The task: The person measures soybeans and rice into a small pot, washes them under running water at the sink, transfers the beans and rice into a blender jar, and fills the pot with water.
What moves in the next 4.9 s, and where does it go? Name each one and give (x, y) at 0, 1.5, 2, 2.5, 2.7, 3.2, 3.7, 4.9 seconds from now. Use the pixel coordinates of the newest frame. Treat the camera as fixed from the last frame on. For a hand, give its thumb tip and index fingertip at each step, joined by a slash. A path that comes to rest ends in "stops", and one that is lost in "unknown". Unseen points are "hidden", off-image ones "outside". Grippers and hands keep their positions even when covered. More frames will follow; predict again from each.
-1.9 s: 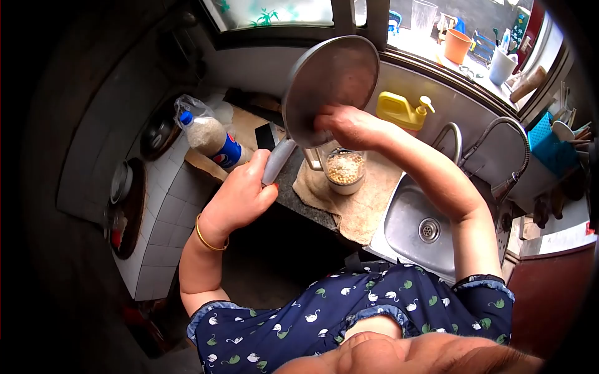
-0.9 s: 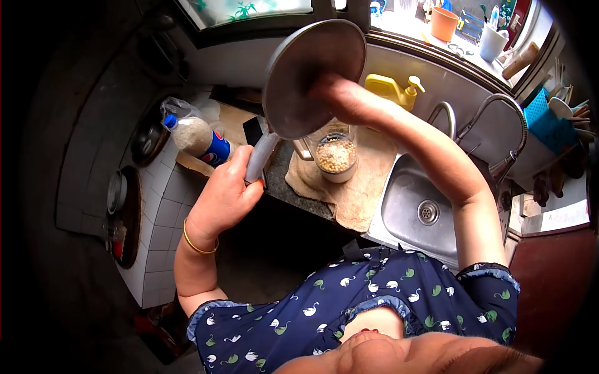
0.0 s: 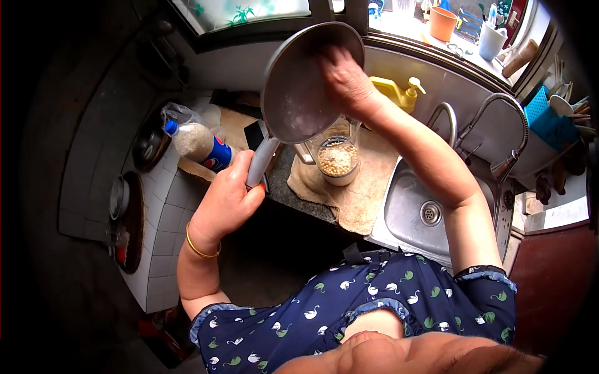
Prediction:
right hand: (324, 80)/(312, 62) (340, 123)/(336, 126) (336, 120)/(327, 122) (341, 102)/(333, 101) (337, 99)/(330, 95) (332, 127)/(317, 127) (326, 120)/(316, 119) (334, 106)/(330, 103)

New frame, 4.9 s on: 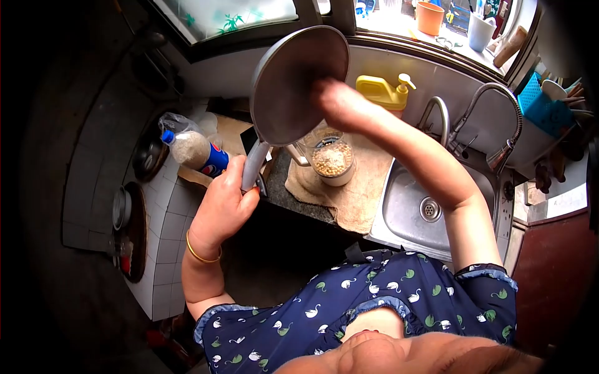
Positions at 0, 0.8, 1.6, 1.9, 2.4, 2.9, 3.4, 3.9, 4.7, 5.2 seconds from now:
small metal pot with handle: hidden (301, 92) (444, 207) (467, 199) (468, 197) (470, 190) (460, 185) (455, 182) (462, 196) (460, 195)
right hand: (326, 108)/(322, 104) (399, 173)/(390, 167) (472, 154)/(473, 137) (463, 150)/(461, 145) (479, 161)/(473, 155) (447, 199)/(440, 196) (474, 210)/(467, 205) (464, 208)/(456, 215) (472, 179)/(471, 181) (474, 186)/(473, 180)

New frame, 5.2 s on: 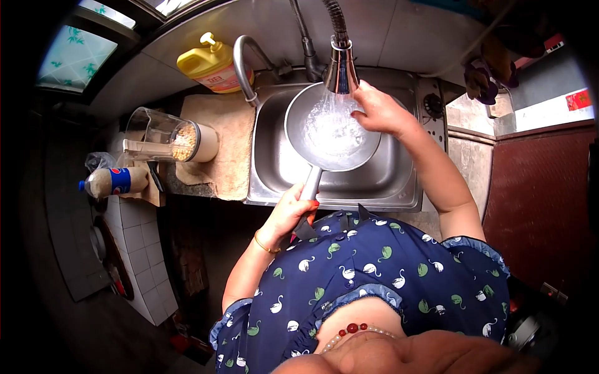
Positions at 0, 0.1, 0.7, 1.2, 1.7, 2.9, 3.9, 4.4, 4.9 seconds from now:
small metal pot with handle: (332, 127) (331, 126) (323, 128) (322, 127) (323, 126) (320, 126) (316, 127) (308, 129) (297, 132)
left hand: (316, 204)/(318, 193) (314, 203)/(316, 192) (304, 207)/(307, 195) (303, 205)/(307, 193) (304, 205)/(309, 195) (305, 203)/(310, 192) (303, 204)/(307, 193) (299, 203)/(304, 194) (293, 202)/(292, 198)
right hand: (350, 108)/(348, 102) (360, 99)/(351, 82) (362, 78)/(359, 75) (352, 68)/(351, 64) (355, 69)/(354, 63) (350, 67)/(350, 62) (348, 65)/(350, 63) (346, 70)/(348, 68) (337, 79)/(342, 74)

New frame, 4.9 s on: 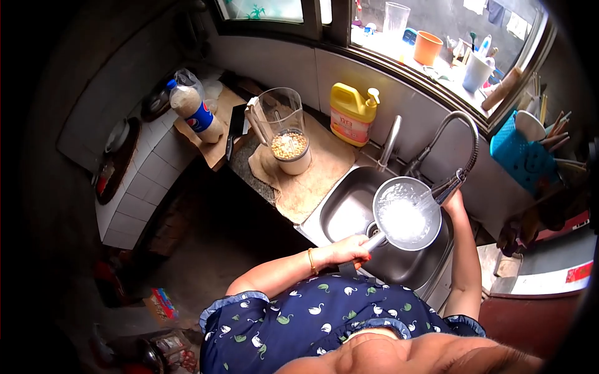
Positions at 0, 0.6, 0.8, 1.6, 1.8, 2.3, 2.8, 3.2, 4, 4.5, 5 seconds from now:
small metal pot with handle: (406, 213) (400, 207) (397, 208) (394, 207) (395, 207) (404, 207) (403, 213) (391, 227) (302, 155) (240, 80) (238, 75)
left hand: (370, 257)/(368, 254) (361, 246)/(360, 242) (359, 244)/(357, 242) (357, 244)/(356, 240) (358, 244)/(356, 242) (361, 245)/(359, 242) (357, 253)/(359, 249) (341, 273)/(346, 266) (234, 246)/(250, 233) (184, 146)/(200, 140) (188, 126)/(203, 123)
right hand: (433, 191)/(437, 190) (438, 189)/(439, 191) (437, 190)/(439, 191) (442, 189)/(439, 189) (441, 190)/(443, 189) (430, 188)/(433, 192) (428, 179)/(430, 183) (430, 208)/(427, 203) (398, 257)/(394, 250) (384, 267)/(383, 262) (382, 267)/(382, 266)

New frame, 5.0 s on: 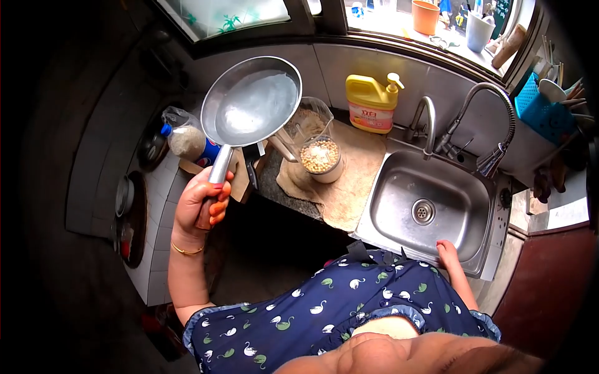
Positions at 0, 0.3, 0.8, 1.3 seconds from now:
left hand: (215, 185)/(230, 174) (218, 179)/(229, 168) (222, 174)/(234, 164) (223, 170)/(234, 162)

